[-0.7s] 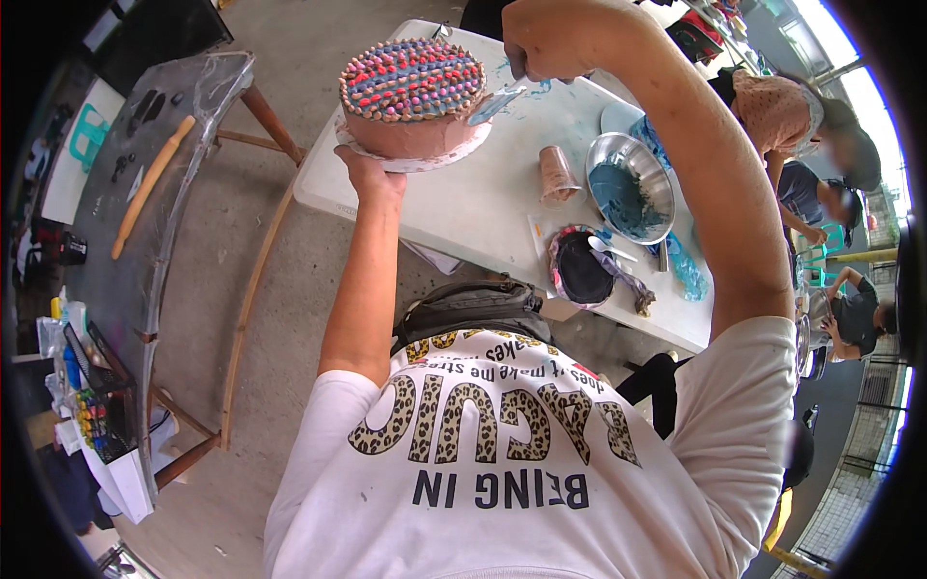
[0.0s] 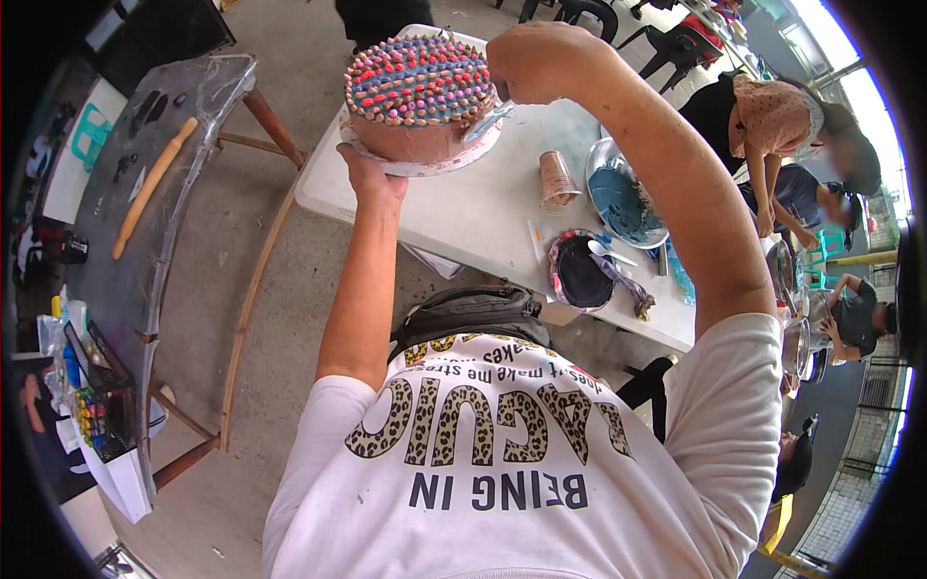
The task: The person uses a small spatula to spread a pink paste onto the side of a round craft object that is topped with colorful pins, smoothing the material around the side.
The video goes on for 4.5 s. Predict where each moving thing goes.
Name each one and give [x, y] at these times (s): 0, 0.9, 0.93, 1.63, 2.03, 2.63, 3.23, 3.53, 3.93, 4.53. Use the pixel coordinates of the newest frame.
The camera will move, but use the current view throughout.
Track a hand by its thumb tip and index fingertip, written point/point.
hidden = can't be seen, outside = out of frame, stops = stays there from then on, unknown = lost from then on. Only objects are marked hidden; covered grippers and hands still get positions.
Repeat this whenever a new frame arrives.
round pink cake with colorful dotted top on white board: hidden [422, 98] [422, 98] [421, 99] [420, 99] [424, 107] [370, 167] [390, 178] [398, 183] [386, 188]
small metal spatula: [495, 116] [468, 135] [469, 135] [492, 101] [493, 130] [505, 115] [533, 167] [526, 187] [535, 200] [489, 258]
right hand: [535, 83]/[520, 88] [503, 101]/[492, 100] [503, 99]/[492, 98] [531, 61]/[536, 60] [536, 99]/[514, 102] [551, 88]/[540, 79] [575, 152]/[560, 146] [568, 174]/[551, 171] [571, 208]/[572, 200] [508, 288]/[502, 279]

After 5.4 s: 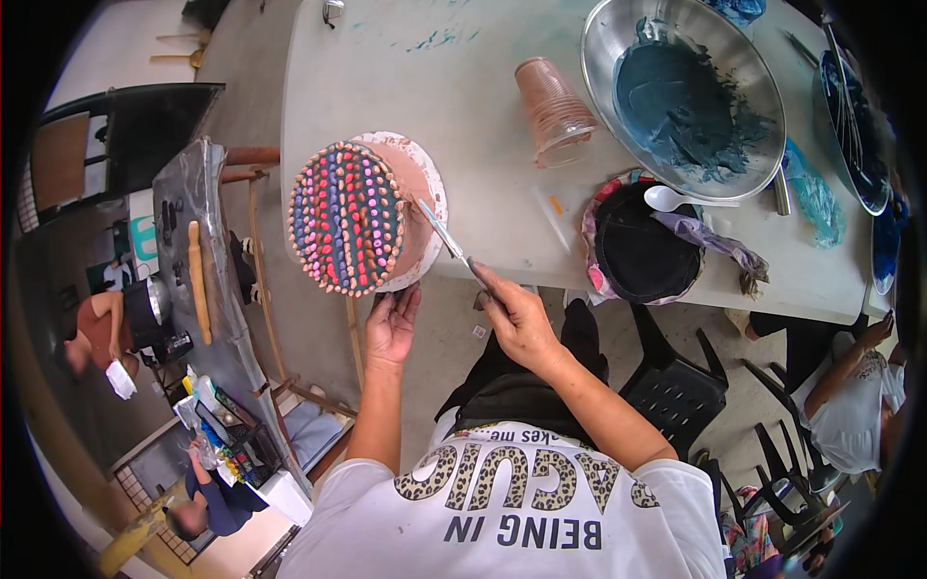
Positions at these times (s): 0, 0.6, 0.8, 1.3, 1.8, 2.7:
small metal spatula: [452, 246] [447, 241] [452, 254] [446, 232] [437, 219] [446, 251]
right hand: [485, 299]/[476, 261] [472, 294]/[465, 254] [476, 307]/[469, 268] [468, 285]/[463, 244] [463, 272]/[455, 233] [467, 306]/[463, 267]

